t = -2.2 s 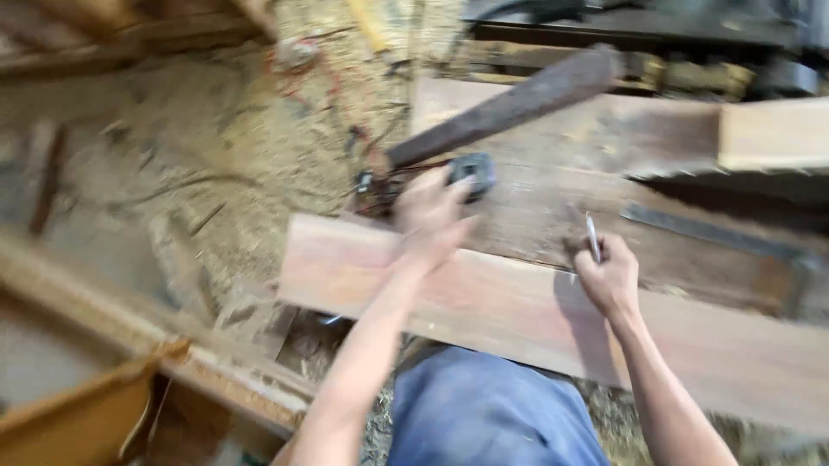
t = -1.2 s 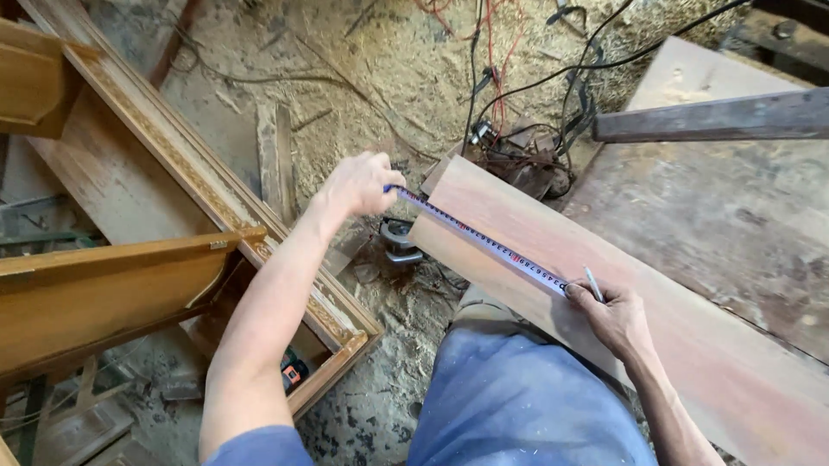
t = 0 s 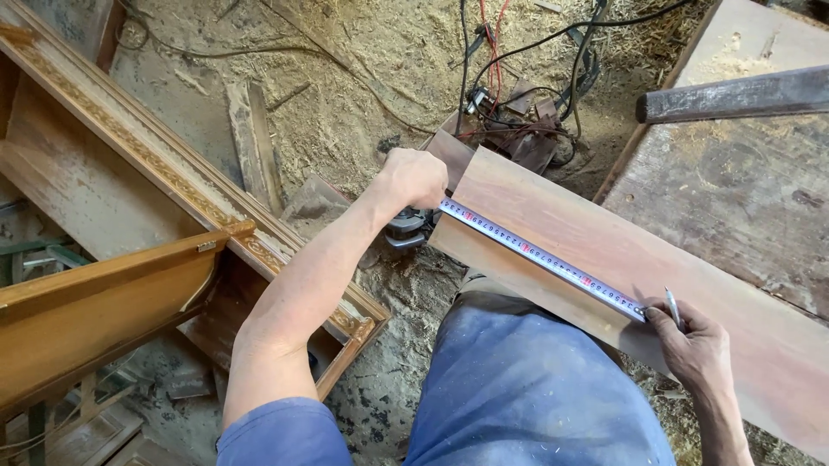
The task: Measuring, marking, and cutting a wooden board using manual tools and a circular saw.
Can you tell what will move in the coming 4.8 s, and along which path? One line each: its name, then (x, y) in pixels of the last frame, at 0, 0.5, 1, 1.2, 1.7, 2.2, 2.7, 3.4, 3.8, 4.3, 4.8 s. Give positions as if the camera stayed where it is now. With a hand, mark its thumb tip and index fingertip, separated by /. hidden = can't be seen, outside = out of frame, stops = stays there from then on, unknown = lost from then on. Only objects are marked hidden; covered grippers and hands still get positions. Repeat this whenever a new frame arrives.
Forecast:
tape measure: (439, 202) (438, 203) (441, 201) (442, 198) (443, 195) (437, 197) (438, 196) (435, 197) (460, 193) (690, 195) outside
blue and white pen: (674, 308) (667, 309) (693, 307) (709, 320) (701, 355) (699, 351) (672, 349) (670, 351) (777, 405) outside hidden
left hand: (422, 186)/(426, 201) (442, 188)/(427, 195) (433, 183)/(423, 187) (434, 184)/(421, 190) (440, 185)/(425, 190) (440, 189)/(425, 195) (442, 186)/(430, 194) (436, 188)/(428, 194) (486, 191)/(478, 190) outside (774, 313)/(778, 293)
right hand: (653, 313)/(649, 306) (648, 312)/(643, 304) (683, 316)/(669, 305) (701, 336)/(717, 310) (688, 369)/(700, 330) (671, 334)/(671, 327) (646, 324)/(649, 319) (645, 322)/(645, 317) (760, 370)/(757, 360) outside unknown

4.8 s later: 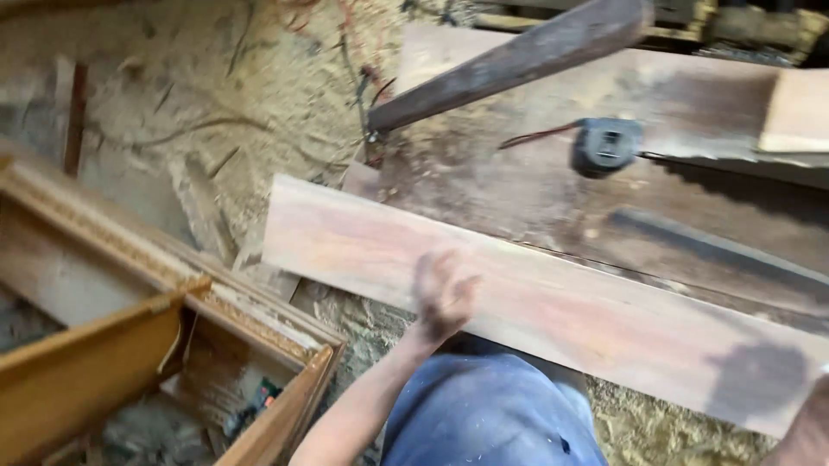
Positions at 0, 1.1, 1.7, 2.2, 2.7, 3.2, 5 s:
blue and white pen: hidden (506, 214) (492, 215) (351, 275) (386, 286) (430, 254) hidden
metal try square: hidden (465, 265) (484, 210) (457, 271) (455, 274) (450, 284) hidden
long pinkish wooden board: (538, 304) (538, 304) (538, 304) (538, 304) (538, 304) (538, 304) (458, 219)
left hand: (479, 270)/(470, 254) (507, 252)/(497, 232) (462, 241)/(459, 242) (347, 299)/(352, 288) (387, 302)/(387, 289) (438, 264)/(439, 249) (260, 258)/(279, 249)

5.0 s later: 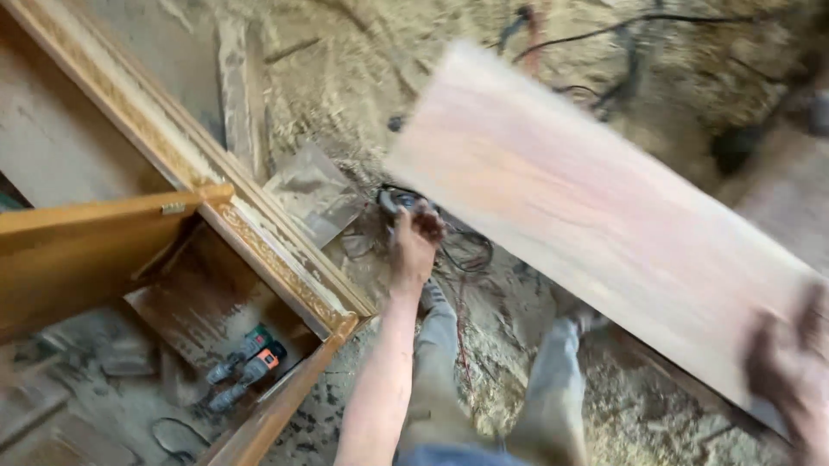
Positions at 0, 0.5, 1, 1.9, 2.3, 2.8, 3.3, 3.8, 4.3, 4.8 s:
long pinkish wooden board: (648, 246) (641, 233) (633, 219) outside outside outside outside outside outside outside
circular saw: (402, 207) (402, 207) (418, 252) (566, 376) (565, 371) (589, 380) (580, 370) (580, 368) (573, 352) (581, 346)
left hand: (397, 208)/(426, 205) (409, 226)/(402, 244) (393, 260)/(395, 266) (536, 431)/(530, 403) (542, 425)/(529, 387) (571, 443)/(551, 404) (565, 420)/(539, 411) (567, 418)/(541, 408) (558, 399)/(533, 391) (570, 393)/(540, 384)

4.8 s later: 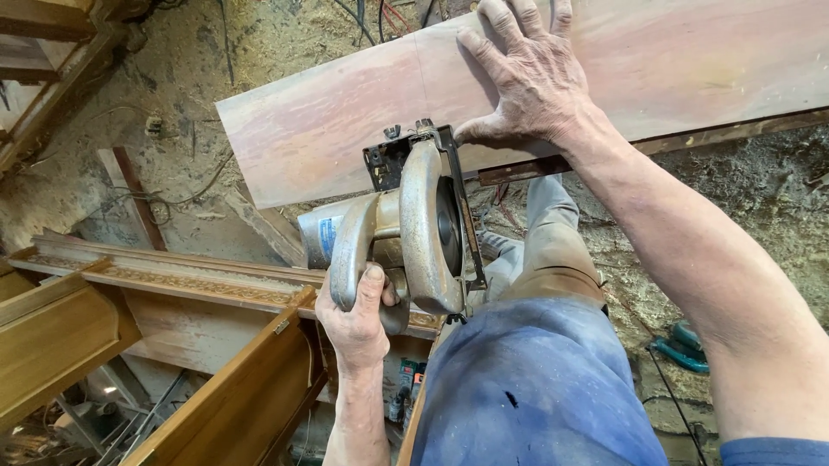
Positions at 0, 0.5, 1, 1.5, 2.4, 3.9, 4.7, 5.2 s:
long pinkish wooden board: (563, 84) (562, 83) (569, 78) (575, 74) (583, 68) (693, 55) (628, 57) hidden
circular saw: (395, 229) (391, 219) (386, 207) (384, 198) (375, 169) (373, 92) (395, 248) (424, 193)
left hand: (377, 269)/(376, 275) (371, 257)/(370, 263) (365, 244)/(361, 244) (360, 228)/(357, 229) (348, 192)/(348, 202) (313, 92)/(317, 114) (380, 259)/(374, 257) (426, 205)/(421, 224)
right hand: (458, 139)/(466, 32) (455, 141)/(466, 35) (458, 142)/(463, 32) (460, 144)/(461, 34) (459, 145)/(461, 41) (461, 138)/(457, 50) (447, 115)/(457, 32) unknown

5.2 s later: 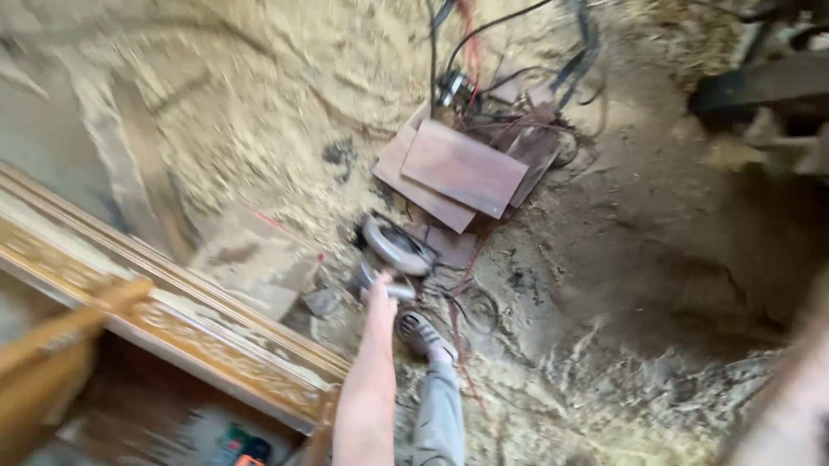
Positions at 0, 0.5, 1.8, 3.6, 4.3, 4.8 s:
tape measure: hidden hidden outside (745, 464) outside outside
circular saw: (391, 255) (372, 247) stops
left hand: (390, 274)/(364, 285) (381, 283)/(373, 284) outside outside/(790, 442) outside outside

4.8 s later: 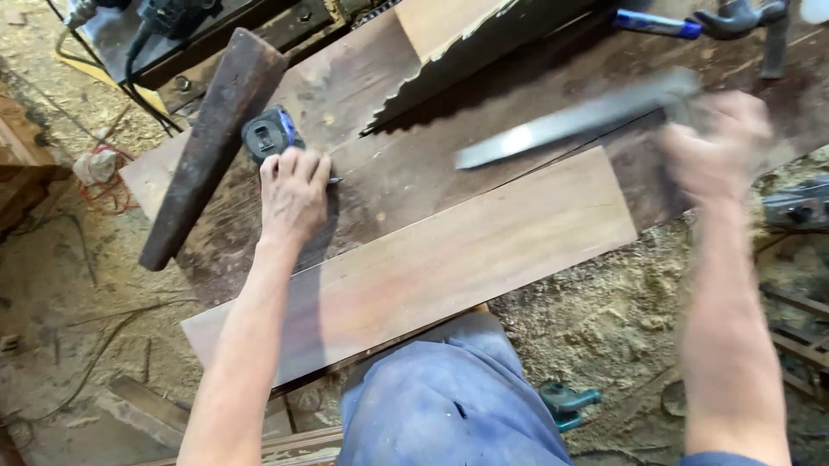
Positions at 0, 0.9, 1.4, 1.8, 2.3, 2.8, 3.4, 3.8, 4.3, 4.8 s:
blue and white pen: (330, 180) (212, 417) (268, 359) (317, 308) (338, 292) (288, 297) (163, 345) (173, 344) (181, 341) (309, 312)
metal try square: (583, 116) (308, 290) (297, 297) (282, 306) (296, 307) (266, 328) (220, 339) (225, 335) (223, 335) (274, 315)
left hand: (317, 173)/(323, 155) (234, 401)/(235, 394) (270, 382)/(278, 389) (273, 332)/(269, 322) (277, 322)/(263, 313) (260, 328)/(248, 326) (266, 325)/(258, 322) (272, 321)/(266, 319) (270, 320)/(263, 318) (258, 328)/(254, 318)
right hand: (673, 130)/(692, 114) (344, 259)/(353, 234) (361, 302)/(369, 294) (339, 304)/(328, 292) (353, 293)/(347, 271) (325, 287)/(310, 268) (186, 331)/(191, 326) (201, 338)/(194, 339) (207, 333)/(198, 335) (337, 307)/(324, 287)

